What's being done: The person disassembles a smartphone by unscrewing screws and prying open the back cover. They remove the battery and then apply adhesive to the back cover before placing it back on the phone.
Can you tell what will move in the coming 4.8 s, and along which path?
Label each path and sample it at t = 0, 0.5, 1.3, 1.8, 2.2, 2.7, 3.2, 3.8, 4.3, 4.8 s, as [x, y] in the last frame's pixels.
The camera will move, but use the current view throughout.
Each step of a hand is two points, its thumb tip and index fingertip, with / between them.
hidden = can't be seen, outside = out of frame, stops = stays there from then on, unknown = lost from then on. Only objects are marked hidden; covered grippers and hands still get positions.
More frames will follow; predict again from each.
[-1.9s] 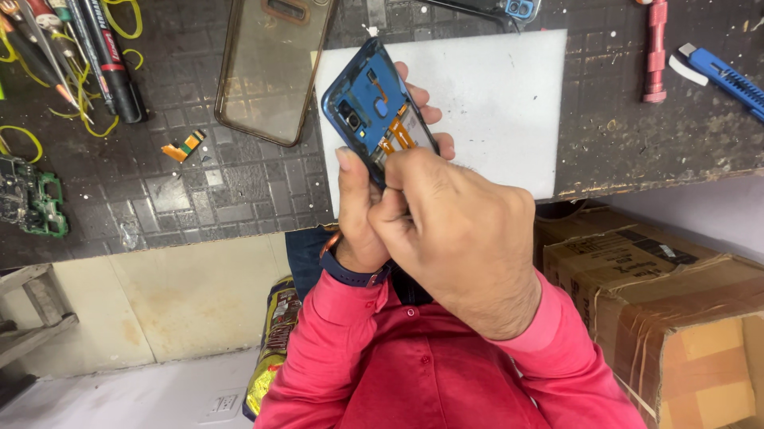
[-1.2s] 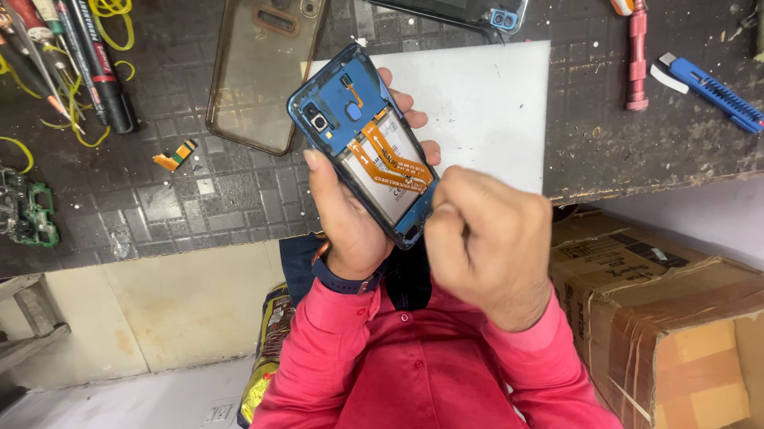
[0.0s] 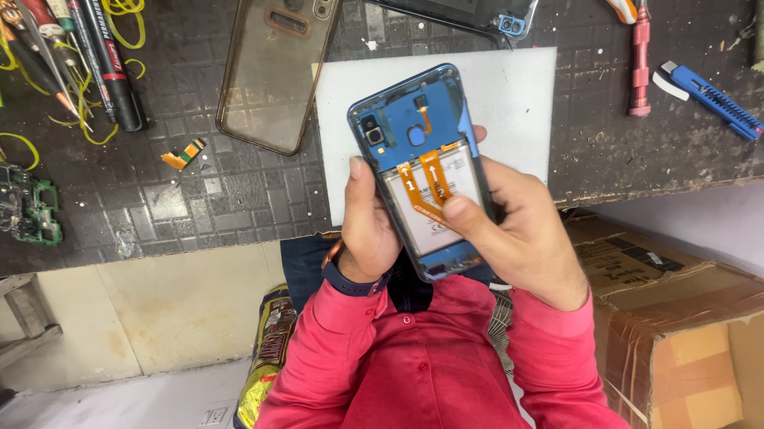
blue smartphone with exposed battery: [421, 173] [544, 130] [460, 151] [456, 146] [469, 172] stops
phone back cover, blue with black inside: [454, 12] [454, 12] [454, 12] [454, 12] [454, 12] [454, 12] [454, 12] [454, 12] outside [542, 116]
left hand: [352, 157]/[434, 118] [382, 174]/[411, 152] [303, 227]/[326, 220] [302, 222]/[325, 220] [314, 231]/[333, 227] [323, 361]/[380, 343] [566, 380]/[557, 350] [606, 315]/[595, 272] [501, 234]/[516, 162] [507, 151]/[612, 99]
right hand: [450, 200]/[437, 179] [551, 163]/[543, 149] [477, 163]/[457, 105] [476, 153]/[450, 107] [572, 98]/[538, 34] [573, 62]/[552, 30] [528, 79]/[530, 42] [545, 67]/[564, 36] [566, 18]/[571, 24] [616, 110]/[597, 104]

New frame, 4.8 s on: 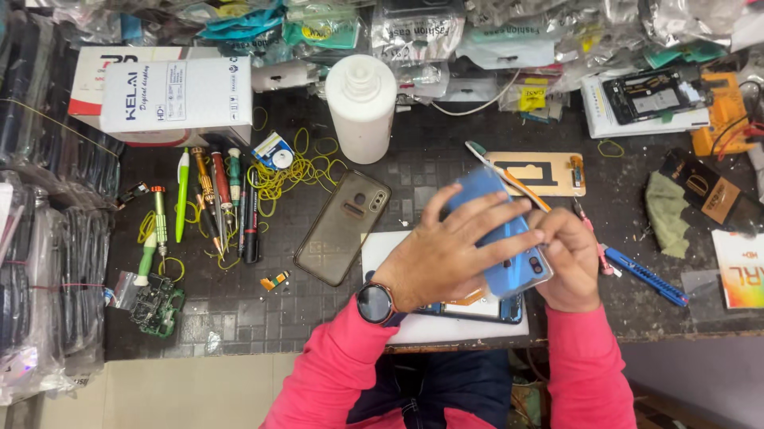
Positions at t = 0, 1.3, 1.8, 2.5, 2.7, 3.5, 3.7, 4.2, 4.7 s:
phone back cover, blue with black inside: [495, 232] [510, 260] [495, 254] [507, 266] [510, 273] [507, 292] [508, 293] [513, 301] [517, 305]
left hand: [495, 265]/[531, 233] [507, 261]/[509, 245] [494, 239]/[491, 244] [510, 253]/[511, 249] [517, 261]/[518, 254] [517, 286]/[511, 281] [518, 289]/[515, 279] [521, 298]/[528, 279] [524, 301]/[531, 282]
right hand: [552, 248]/[546, 248] [539, 276]/[533, 275] [550, 270]/[554, 257] [528, 257]/[544, 247] [532, 258]/[547, 253] [544, 263]/[550, 258] [546, 265]/[552, 261] [557, 263]/[556, 266] [564, 272]/[559, 272]

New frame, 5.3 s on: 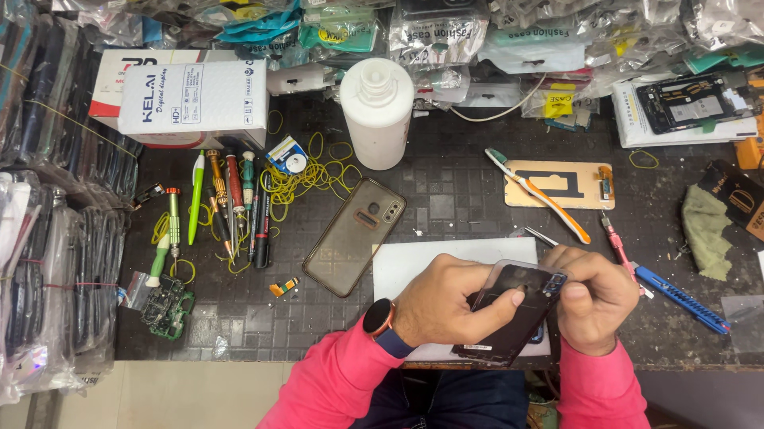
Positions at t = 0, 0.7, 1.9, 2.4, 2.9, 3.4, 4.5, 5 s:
phone back cover, blue with black inside: [510, 312] [484, 269] [495, 294] [504, 313] [486, 288] [440, 238] [434, 248] [431, 247]
left hand: [516, 299]/[517, 290] [476, 241]/[482, 239] [489, 277]/[504, 244] [505, 296]/[516, 269] [481, 268]/[489, 236] [426, 221]/[422, 192] [441, 264]/[457, 217] [441, 280]/[471, 237]
right hand: [572, 288]/[561, 287] [518, 288]/[529, 290] [531, 269]/[538, 264] [552, 275]/[562, 273] [570, 276]/[570, 272] [534, 306]/[549, 272] [505, 293]/[513, 283] [516, 287]/[528, 284]

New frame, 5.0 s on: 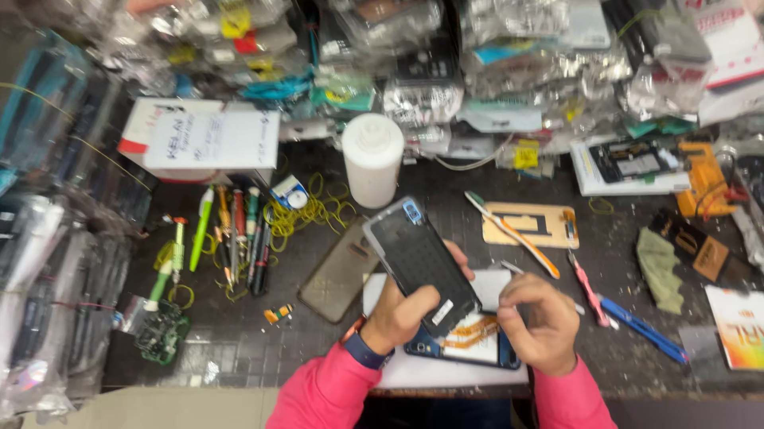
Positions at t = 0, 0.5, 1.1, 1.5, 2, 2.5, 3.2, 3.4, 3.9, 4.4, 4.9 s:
phone back cover, blue with black inside: [421, 266] [428, 263] [429, 267] [427, 264] [425, 258] [435, 259] [466, 286] [471, 294] stops
left hand: [431, 294]/[456, 257] [443, 292]/[464, 258] [446, 294]/[468, 260] [445, 292]/[464, 254] [438, 282]/[454, 241] [450, 283]/[463, 247] [462, 306]/[474, 271] [467, 317]/[485, 279] [467, 326]/[489, 279] stops
right hand: [497, 304]/[507, 300] [483, 295]/[494, 287] [488, 290]/[499, 290] [489, 287]/[501, 294] [499, 289]/[507, 299] [483, 301]/[500, 298] [534, 276]/[521, 270] [520, 280]/[519, 269] [513, 272]/[527, 260] [525, 263]/[535, 256] [519, 258]/[535, 249]

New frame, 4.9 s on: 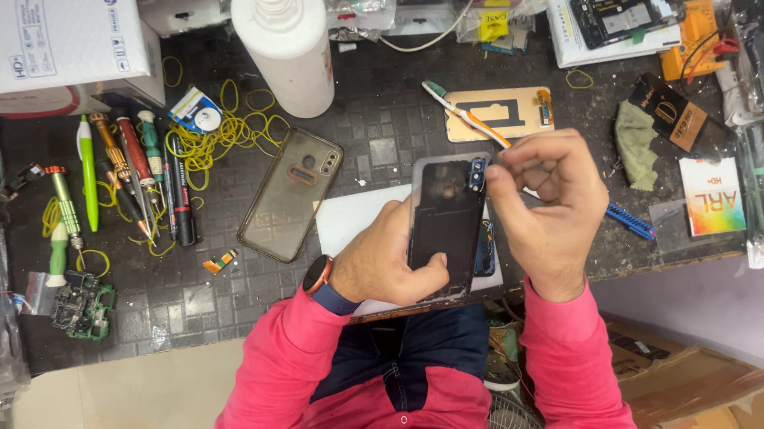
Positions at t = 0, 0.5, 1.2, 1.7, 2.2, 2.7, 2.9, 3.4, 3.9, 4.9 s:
blue smartphone with exposed battery: [483, 250] [483, 250] [483, 250] [483, 250] [483, 250] [483, 250] [483, 250] [483, 250] [483, 250] [481, 271]
phone back cover, blue with black inside: [446, 226] [448, 232] [452, 246] [495, 222] [541, 172] [564, 126] stops
left hand: [439, 261]/[461, 198] [440, 261]/[467, 208] [444, 273]/[457, 239] [456, 249]/[460, 206] [381, 214]/[398, 195] [164, 353]/[187, 305] [221, 315]/[227, 292] [401, 285]/[377, 228] [407, 288]/[367, 203] unknown
right hand: [499, 169]/[520, 156] [491, 189]/[503, 168] [504, 174]/[505, 183] [564, 161]/[553, 172] [609, 172]/[617, 166] [596, 178]/[615, 178] [594, 181]/[608, 183] [578, 181]/[585, 185] [438, 281]/[438, 217] [477, 300]/[486, 236]

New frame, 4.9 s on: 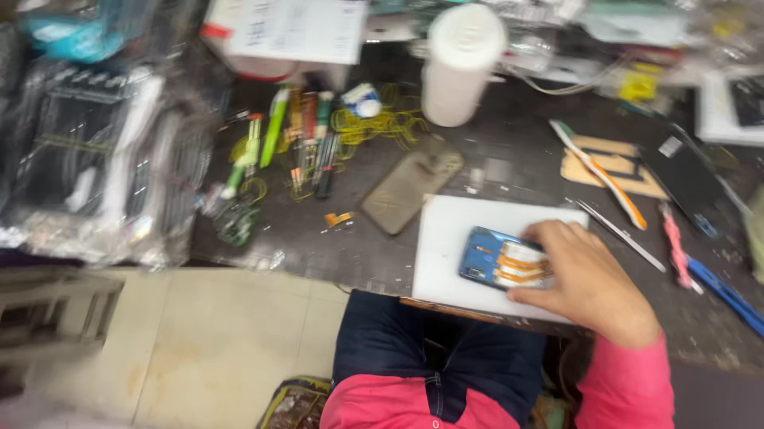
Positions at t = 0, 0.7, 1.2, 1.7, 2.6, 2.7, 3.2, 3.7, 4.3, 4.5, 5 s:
blue smartphone with exposed battery: [513, 261] [467, 250] [471, 238] [492, 230] [473, 252] [474, 248] [459, 239] [452, 246] [448, 243] [451, 242] [454, 239]
white and blue adhesive tube: hidden hidden hidden [430, 237] [417, 206] [420, 200] [450, 185] [465, 195] [461, 196] [462, 199] [450, 190]
right hand: [508, 294]/[522, 236] [472, 262]/[475, 222] [477, 249]/[489, 205] [509, 236]/[504, 210] [484, 280]/[460, 244] [474, 278]/[460, 244] [460, 291]/[464, 245] [446, 306]/[460, 281] [446, 309]/[474, 264] [443, 314]/[472, 266] [445, 316]/[470, 269]

